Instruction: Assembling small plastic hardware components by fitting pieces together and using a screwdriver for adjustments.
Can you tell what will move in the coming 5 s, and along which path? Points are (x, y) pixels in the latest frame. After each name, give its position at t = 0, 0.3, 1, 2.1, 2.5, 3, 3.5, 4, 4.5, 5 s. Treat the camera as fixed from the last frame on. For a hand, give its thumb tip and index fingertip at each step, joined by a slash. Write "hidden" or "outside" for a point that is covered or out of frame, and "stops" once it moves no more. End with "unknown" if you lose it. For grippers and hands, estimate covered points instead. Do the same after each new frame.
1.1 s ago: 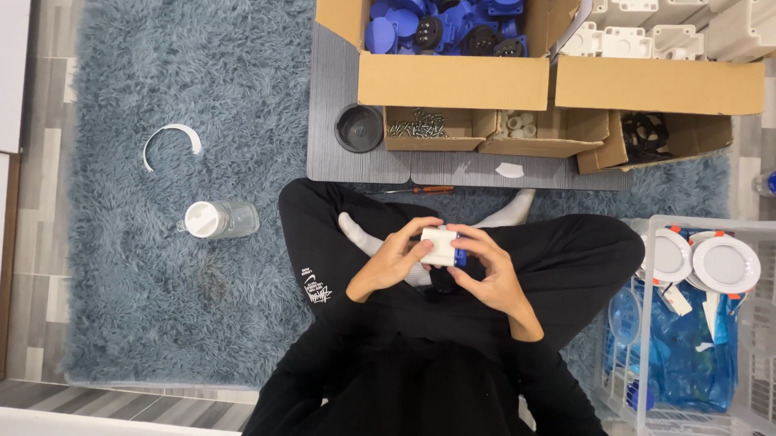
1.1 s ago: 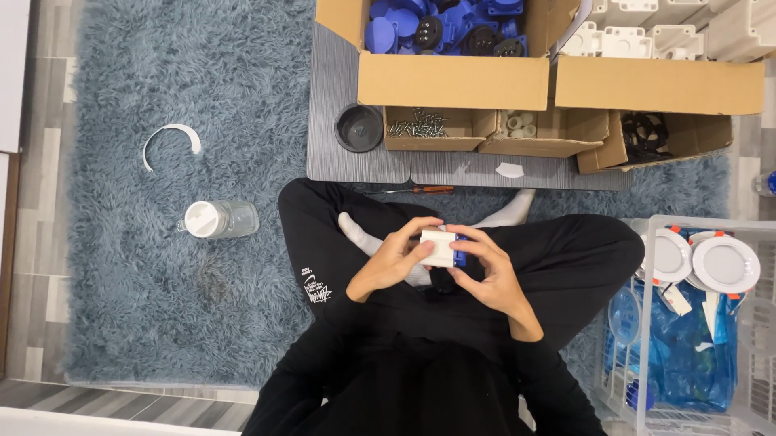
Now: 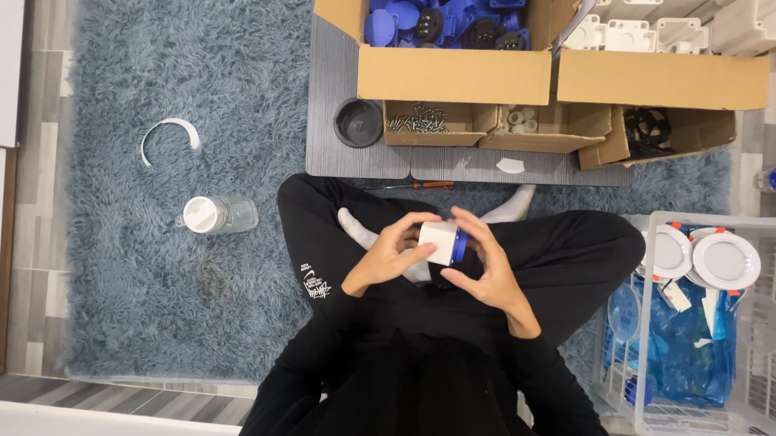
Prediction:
white and blue plastic socket assembly: (441, 243) (445, 239) (443, 246) (448, 245) (450, 240) (443, 240) (445, 240) (449, 240) (446, 245) (457, 245)
left hand: (435, 248)/(439, 217) (441, 263)/(443, 222) (436, 254)/(442, 222) (442, 271)/(444, 221) (444, 267)/(440, 212) (439, 264)/(436, 220) (437, 247)/(440, 212) (446, 266)/(447, 231) (437, 251)/(440, 217) (450, 273)/(447, 219)
right hand: (442, 267)/(453, 222) (456, 247)/(458, 215) (444, 270)/(449, 235) (463, 247)/(461, 209) (454, 254)/(462, 218) (446, 266)/(455, 216) (446, 262)/(456, 224) (467, 243)/(461, 214) (445, 268)/(452, 232) (457, 260)/(465, 224)

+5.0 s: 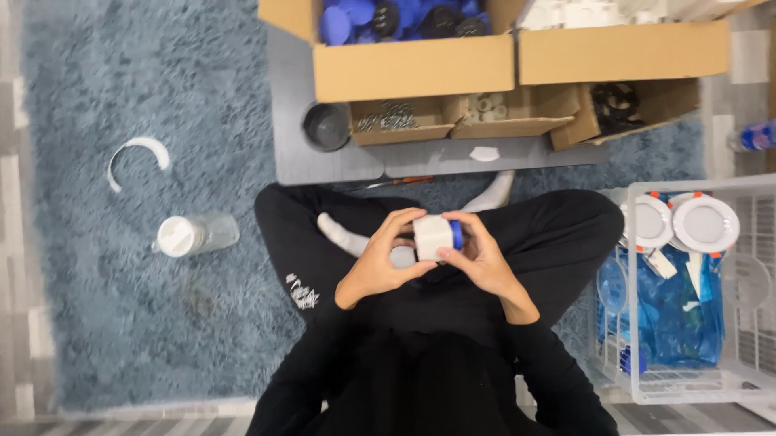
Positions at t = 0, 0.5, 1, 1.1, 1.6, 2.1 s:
white and blue plastic socket assembly: (436, 237) (452, 230) (570, 260) (642, 275) (667, 354) (642, 375)
left hand: (433, 266)/(424, 213) (440, 259)/(437, 224) (448, 269)/(459, 229) (448, 267)/(458, 233) (425, 241)/(428, 222) (419, 244)/(420, 226)
right hand: (439, 252)/(444, 214) (475, 246)/(461, 207) (580, 281)/(593, 248) (636, 296)/(667, 273) (660, 364)/(675, 347) (648, 347)/(656, 329)

